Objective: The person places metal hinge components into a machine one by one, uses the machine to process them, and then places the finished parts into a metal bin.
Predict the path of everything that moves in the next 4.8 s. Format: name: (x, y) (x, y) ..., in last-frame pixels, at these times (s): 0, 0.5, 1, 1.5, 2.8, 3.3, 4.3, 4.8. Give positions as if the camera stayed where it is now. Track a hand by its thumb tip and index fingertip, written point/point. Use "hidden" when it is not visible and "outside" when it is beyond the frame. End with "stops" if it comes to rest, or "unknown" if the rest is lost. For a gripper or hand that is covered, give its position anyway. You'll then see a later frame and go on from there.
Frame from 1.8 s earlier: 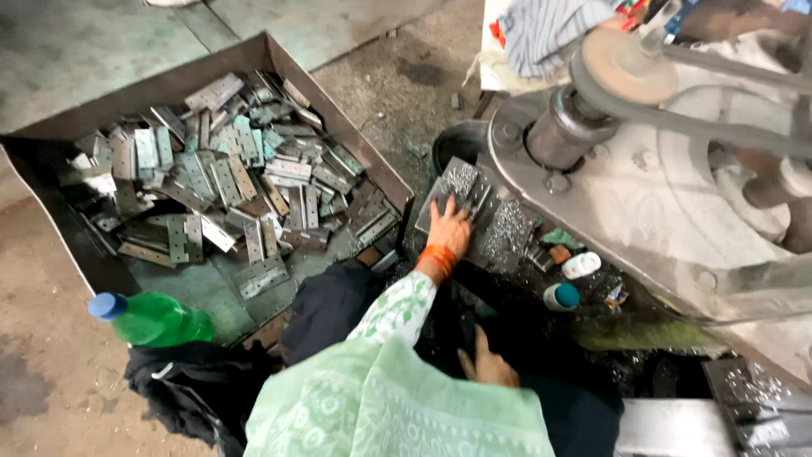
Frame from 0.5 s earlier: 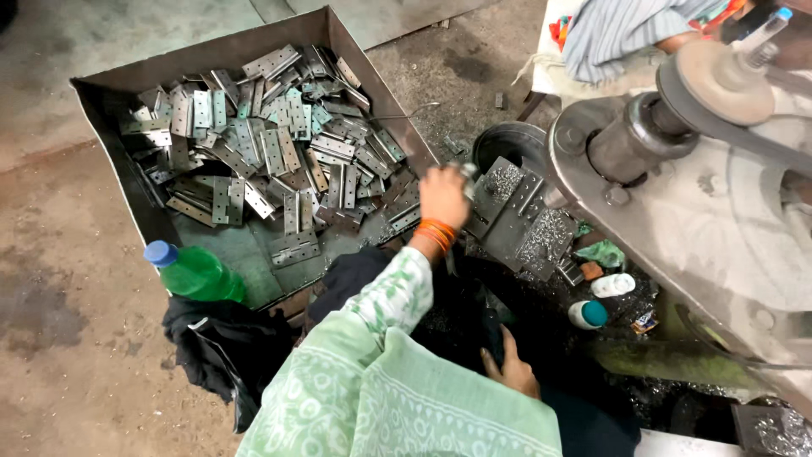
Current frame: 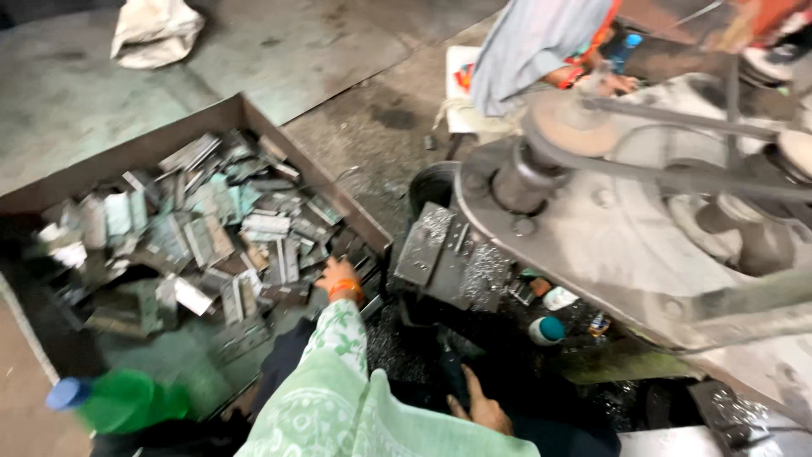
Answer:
steel butt hinge: (362, 264) (348, 254) (406, 262) (452, 281) (453, 250) (459, 248) (462, 241) (451, 267)
black machine lever handle: (454, 378) (456, 381) (455, 381) (456, 388) (454, 390) (455, 390) (441, 410) (456, 387)
left hand: (346, 262)/(344, 259) (344, 267)/(345, 250) (398, 264)/(386, 238) (444, 305)/(437, 291) (442, 285)/(445, 272) (445, 275)/(446, 267) (449, 271)/(450, 260) (437, 303)/(439, 289)
right hand: (449, 402)/(470, 366) (452, 404)/(469, 369) (449, 402)/(465, 365) (450, 402)/(464, 367) (446, 413)/(466, 376) (447, 412)/(467, 375) (435, 434)/(458, 396) (448, 404)/(466, 368)

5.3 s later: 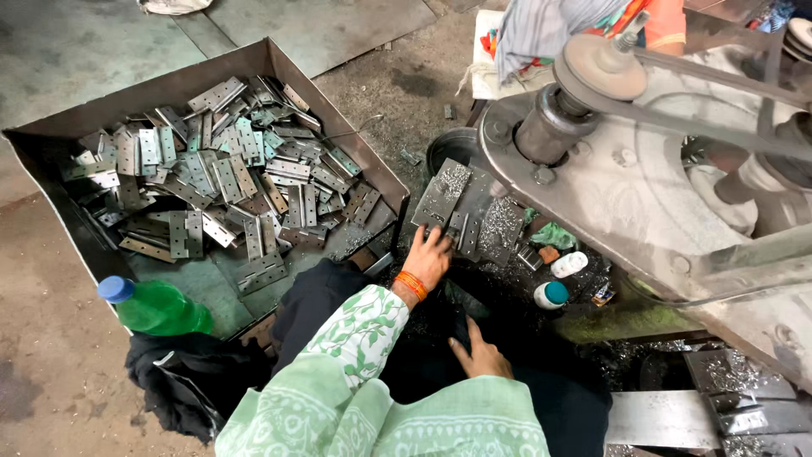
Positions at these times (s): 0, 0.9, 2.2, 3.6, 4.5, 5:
steel butt hinge: (462, 232) (455, 231) (464, 211) (469, 192) stops
black machine lever handle: (461, 330) hidden (449, 354) (456, 340) (465, 327) (470, 332)
left hand: (447, 257)/(447, 249) (444, 242)/(443, 223) (452, 239)/(453, 229) (457, 223)/(458, 214) (384, 195)/(380, 174) (371, 205)/(369, 199)
right hand: (454, 341)/(470, 317) (465, 265)/(467, 249) (444, 365)/(466, 341) (448, 357)/(469, 324) (456, 341)/(474, 312) (462, 343)/(481, 316)

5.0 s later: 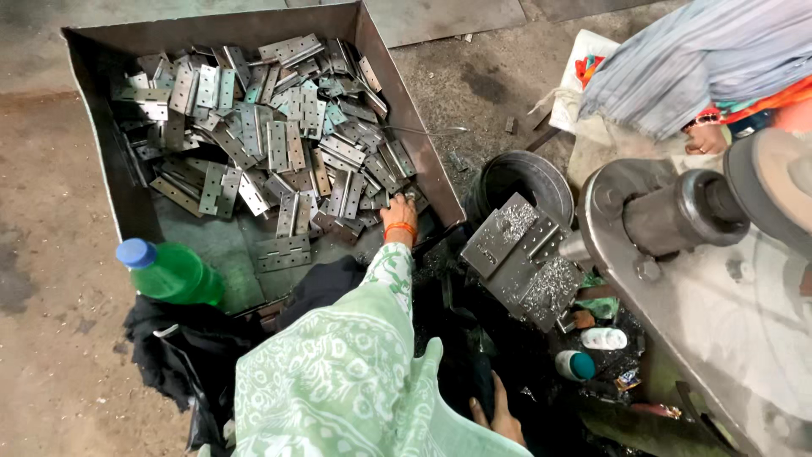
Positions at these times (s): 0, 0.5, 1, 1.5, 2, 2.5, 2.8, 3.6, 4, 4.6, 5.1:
steel butt hinge: (409, 198) (401, 193) (525, 310) (509, 265) (511, 259) (515, 257) (526, 246) (524, 246) (527, 247) (532, 238) (533, 239)
black machine lever handle: (483, 387) (480, 381) (480, 382) (476, 377) (461, 385) (444, 396) (473, 378) (463, 390) (452, 398) stops
left hand: (409, 209)/(409, 201) (407, 198)/(390, 180) (513, 323)/(527, 306) (498, 283)/(499, 267) (498, 284)/(498, 267) (493, 286)/(495, 272) (497, 278)/(499, 266) (504, 266)/(504, 256) (497, 276)/(499, 266) (507, 265)/(507, 256) (505, 270)/(507, 260)
right hand: (473, 399)/(499, 372) (469, 394)/(493, 365) (469, 394)/(495, 365) (464, 393)/(492, 364) (452, 399)/(480, 370) (435, 411)/(466, 382) (459, 398)/(487, 370) (451, 406)/(482, 373) (442, 410)/(473, 379) stops

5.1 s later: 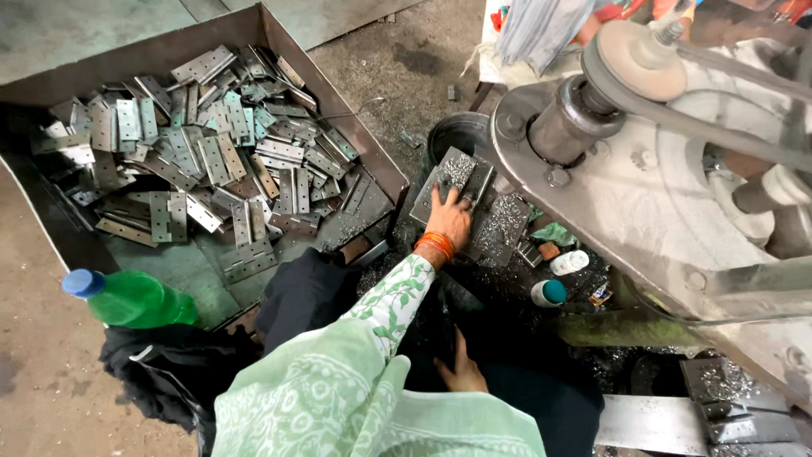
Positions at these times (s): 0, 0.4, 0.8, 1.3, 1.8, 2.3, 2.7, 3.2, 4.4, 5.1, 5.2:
steel butt hinge: (478, 185) (483, 186) (482, 186) (476, 211) (465, 225) (466, 222) (468, 225) (459, 234) (466, 215) (467, 204) (468, 204)
black machine lever handle: (445, 345) (461, 324) (438, 350) (467, 328) (462, 321) (464, 317) (468, 318) (491, 290) (474, 272) (440, 324) (437, 332)
left hand: (462, 221)/(463, 213) (465, 218)/(465, 211) (465, 216)/(464, 211) (461, 241)/(461, 230) (440, 260)/(446, 245) (446, 248)/(447, 240) (452, 250)/(456, 236) (453, 244)/(449, 234) stops
right hand: (437, 359)/(460, 323) (452, 343)/(471, 311) (434, 371)/(458, 335) (458, 341)/(477, 309) (454, 337)/(472, 305) (455, 332)/(473, 301) (458, 330)/(477, 299) (486, 296)/(496, 278) (471, 275)/(472, 257) (431, 346)/(456, 308) (426, 351)/(453, 315)

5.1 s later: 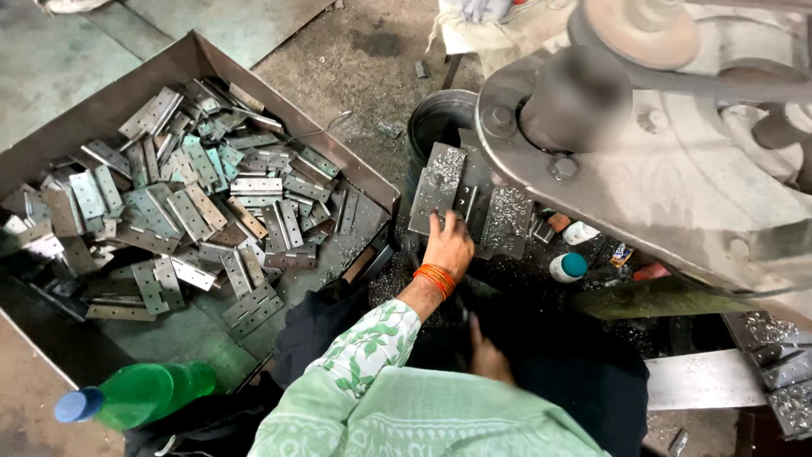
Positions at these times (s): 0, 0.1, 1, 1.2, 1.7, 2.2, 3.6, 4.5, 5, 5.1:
steel butt hinge: (467, 206) (469, 206) (474, 192) (476, 187) (479, 183) stops
steel butt hinge: (292, 256) (292, 256) (292, 256) (292, 256) (292, 256) (292, 256) (285, 259) (442, 216) (470, 228) (470, 225)
black machine lever handle: (463, 333) (462, 341) (469, 331) (462, 343) (466, 338) (473, 327) (476, 320) stops
left hand: (462, 248)/(459, 237) (462, 248)/(459, 235) (465, 223)/(465, 213) (467, 223)/(465, 214) (470, 225)/(469, 210) (468, 223)/(467, 208) (291, 222)/(285, 218) (445, 228)/(450, 200) (460, 254)/(457, 238) (462, 252)/(458, 243)
right hand: (459, 357)/(476, 312) (455, 362)/(475, 319) (467, 350)/(482, 310) (457, 364)/(474, 323) (464, 353)/(477, 312) (471, 351)/(483, 309) (473, 334)/(480, 297) stops

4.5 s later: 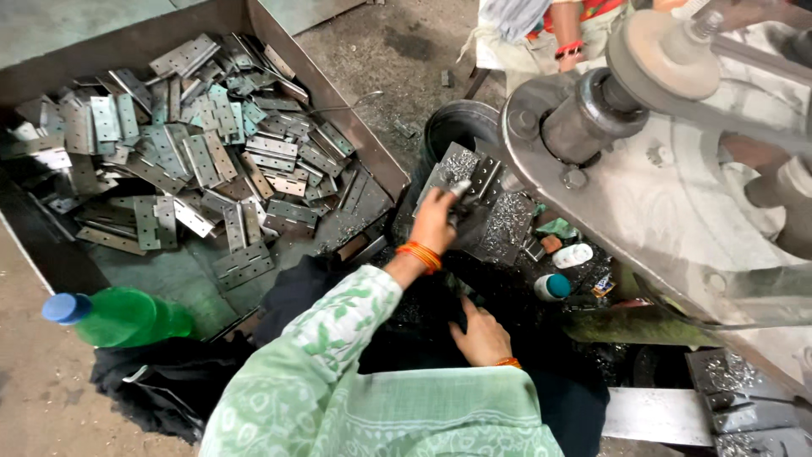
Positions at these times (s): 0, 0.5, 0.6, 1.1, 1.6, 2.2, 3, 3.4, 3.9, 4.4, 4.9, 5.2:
steel butt hinge: (486, 179) (486, 179) (486, 179) (489, 164) (494, 154) (495, 147) hidden hidden hidden hidden hidden hidden
steel butt hinge: (449, 203) (471, 222) (471, 219) (474, 199) (477, 187) (480, 179) (485, 176) (480, 185) (467, 223) (468, 221) (475, 224) (474, 215)
black machine lever handle: (457, 311) (457, 311) (456, 310) (454, 321) (463, 313) (459, 313) (445, 331) (462, 311) (461, 312) (467, 298) (472, 284) (476, 275)
left hand: (448, 218)/(458, 192) (456, 246)/(454, 232) (457, 245)/(455, 236) (465, 229)/(464, 221) (464, 228)/(466, 218) (468, 216)/(468, 206) (472, 210)/(475, 196) (466, 220)/(467, 211) (452, 253)/(456, 237) (467, 233)/(470, 221) (451, 225)/(459, 204) (464, 243)/(461, 231)
right hand: (451, 325)/(464, 293) (451, 323)/(464, 294) (450, 323)/(464, 292) (446, 340)/(467, 303) (453, 332)/(471, 296) (452, 333)/(469, 298) (438, 344)/(458, 307) (455, 325)/(469, 292) (451, 325)/(467, 294) (500, 277)/(522, 254) (483, 262)/(482, 242) (474, 283)/(481, 257)

